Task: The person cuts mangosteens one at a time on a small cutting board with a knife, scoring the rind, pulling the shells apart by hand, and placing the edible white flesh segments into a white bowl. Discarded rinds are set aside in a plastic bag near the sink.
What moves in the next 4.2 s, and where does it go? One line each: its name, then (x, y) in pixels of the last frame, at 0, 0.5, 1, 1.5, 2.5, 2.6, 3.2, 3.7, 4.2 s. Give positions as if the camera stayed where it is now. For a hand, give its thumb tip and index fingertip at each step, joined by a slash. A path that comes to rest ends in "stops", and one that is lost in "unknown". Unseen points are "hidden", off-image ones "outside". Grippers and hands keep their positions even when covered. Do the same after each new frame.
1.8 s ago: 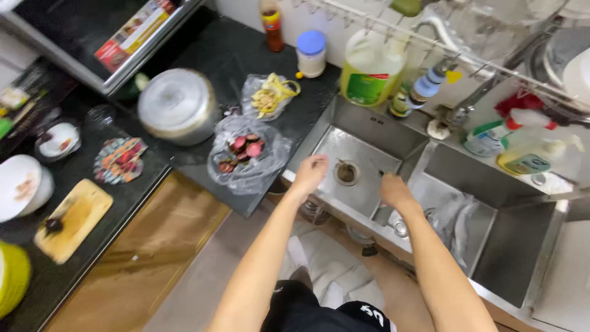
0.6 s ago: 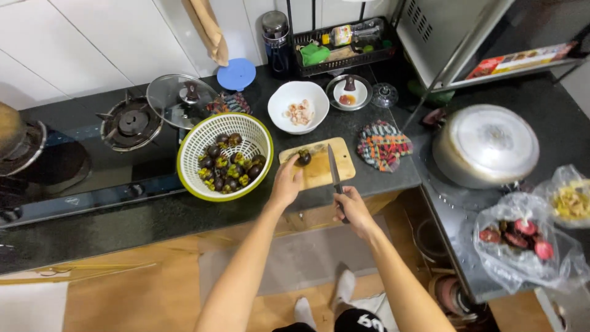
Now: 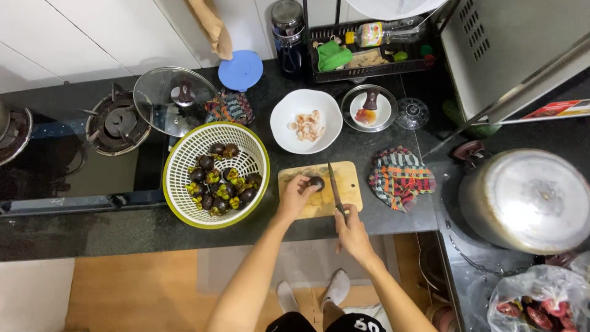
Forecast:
black-handled kitchen knife: (337, 196) (327, 193) (330, 202) stops
mangosteen: (315, 184) (323, 186) (326, 181) (328, 185) (329, 191) (329, 191) (328, 190) (329, 190) (329, 195)
left hand: (317, 188)/(311, 181) (319, 193)/(318, 178) (320, 182)/(321, 175) (322, 184)/(323, 180) (322, 190)/(321, 188) (323, 190)/(321, 188) (322, 191)/(320, 189) stops
right hand: (336, 213)/(340, 211) (329, 217)/(336, 207) (330, 222)/(337, 223) (331, 225)/(337, 227) (330, 222)/(337, 224) (328, 230)/(336, 230) (327, 223)/(333, 222) stops

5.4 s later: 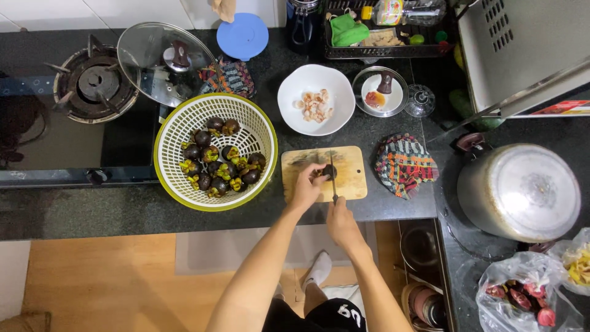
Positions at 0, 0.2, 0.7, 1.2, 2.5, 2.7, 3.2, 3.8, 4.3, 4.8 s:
left hand: (325, 179)/(326, 167) (327, 185)/(327, 176) (330, 176)/(325, 172) (329, 174)/(323, 172) (328, 174)/(327, 165) (324, 178)/(328, 164) (328, 174)/(326, 167) (330, 166)/(325, 168) (328, 169)/(325, 165) (330, 163)/(325, 164)

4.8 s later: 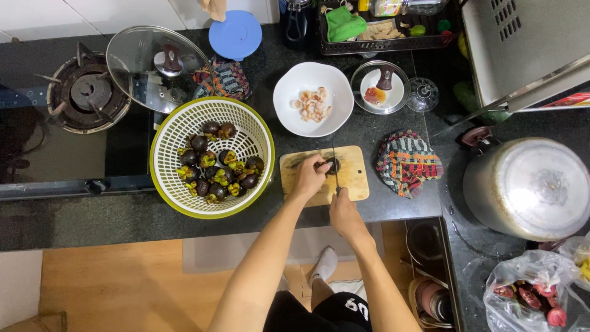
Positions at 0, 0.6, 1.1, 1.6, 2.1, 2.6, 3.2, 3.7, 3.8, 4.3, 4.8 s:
black-handled kitchen knife: (336, 179) (340, 189) (340, 179) (340, 191) (340, 180) (340, 180) (342, 192) (340, 180) (340, 179) (340, 174) (340, 180)
left hand: (330, 164)/(325, 164) (333, 171)/(326, 177) (333, 165)/(328, 166) (334, 173)/(335, 163) (333, 161)/(332, 154) (336, 164)/(333, 159) (336, 172)/(333, 164) (334, 163)/(330, 159) stops
right hand: (334, 195)/(340, 198) (337, 211)/(343, 213) (337, 197)/(343, 200) (338, 212)/(344, 214) (336, 201)/(342, 201) (337, 200)/(341, 200) (339, 217)/(344, 218) (335, 201)/(342, 202) (336, 198)/(341, 199) (335, 192)/(339, 198) (334, 197)/(338, 204)

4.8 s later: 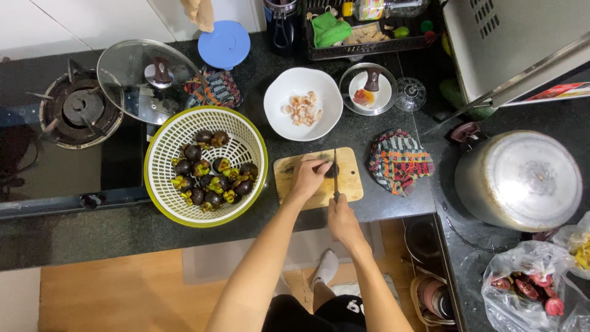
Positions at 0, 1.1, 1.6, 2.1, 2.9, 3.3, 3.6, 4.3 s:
black-handled kitchen knife: (336, 182) (336, 171) (336, 174) (345, 186) (365, 137) (364, 130) (360, 133) (339, 130)
mangosteen: (330, 170) (331, 164) (331, 165) (332, 167) (345, 169) (342, 169) (343, 169) (325, 173)
left hand: (329, 165)/(325, 160) (328, 168)/(327, 157) (328, 168)/(327, 158) (332, 169)/(330, 158) (343, 179)/(345, 156) (345, 165)/(338, 158) (339, 166)/(337, 161) (313, 157)/(318, 155)
right hand: (331, 199)/(335, 205) (331, 190)/(336, 195) (332, 193)/(337, 194) (339, 206)/(342, 201) (362, 150)/(348, 165) (354, 152)/(344, 164) (349, 158)/(346, 171) (332, 159)/(331, 164)

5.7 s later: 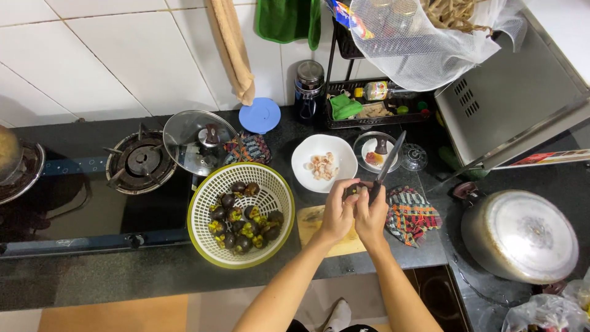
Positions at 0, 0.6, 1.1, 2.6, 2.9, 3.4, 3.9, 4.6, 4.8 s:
black-handled kitchen knife: (384, 170) (393, 167) (428, 220) (484, 229) (380, 172) (322, 119) (317, 105) (321, 117) (323, 118)
mangosteen: (355, 192) (342, 189) (364, 221) (426, 238) (355, 195) (305, 150) (307, 136) (313, 144) (315, 145)
empty mangosteen rind half: hidden (370, 192) (397, 229) hidden hidden hidden hidden hidden hidden
left hand: (355, 193)/(355, 181) (340, 194)/(339, 175) (354, 216)/(366, 211) (415, 228)/(425, 231) (343, 188)/(355, 189) (300, 145)/(309, 149) (306, 133)/(312, 136) (315, 138)/(317, 142) (316, 139)/(318, 143)
right hand: (365, 189)/(364, 183) (388, 186)/(366, 188) (417, 238)/(403, 234) (455, 256)/(464, 243) (362, 205)/(376, 200) (310, 154)/(318, 142) (314, 142)/(319, 127) (317, 151)/(324, 137) (318, 152)/(324, 137)

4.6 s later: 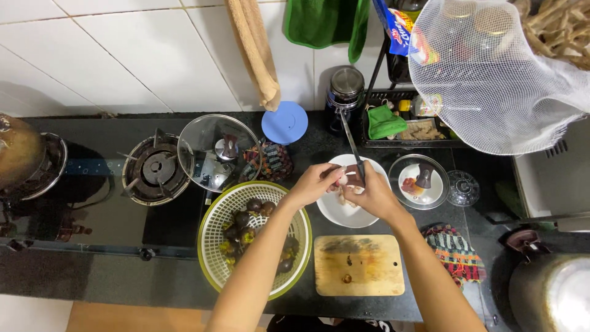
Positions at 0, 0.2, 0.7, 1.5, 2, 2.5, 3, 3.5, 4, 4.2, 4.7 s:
black-handled kitchen knife: (353, 148) (355, 150) (365, 150) (368, 155) (371, 154) (373, 157) (376, 157) (370, 157) (374, 159) (370, 158) (374, 160)
left hand: (342, 172)/(345, 173) (344, 173)/(345, 174) (348, 177)/(347, 175) (351, 182)/(348, 177) (339, 172)/(344, 169) (336, 185)/(343, 170) (334, 182)/(342, 167) (335, 185)/(346, 172) (333, 183)/(341, 169) (333, 184)/(344, 171) (337, 189)/(337, 170)
right hand: (343, 190)/(353, 172) (344, 191)/(354, 172) (353, 193)/(358, 171) (352, 193)/(359, 175) (356, 189)/(364, 171) (351, 180)/(360, 180) (355, 181)/(364, 180) (348, 183)/(361, 178) (351, 183)/(366, 180) (346, 182)/(361, 179) (354, 175)/(357, 175)

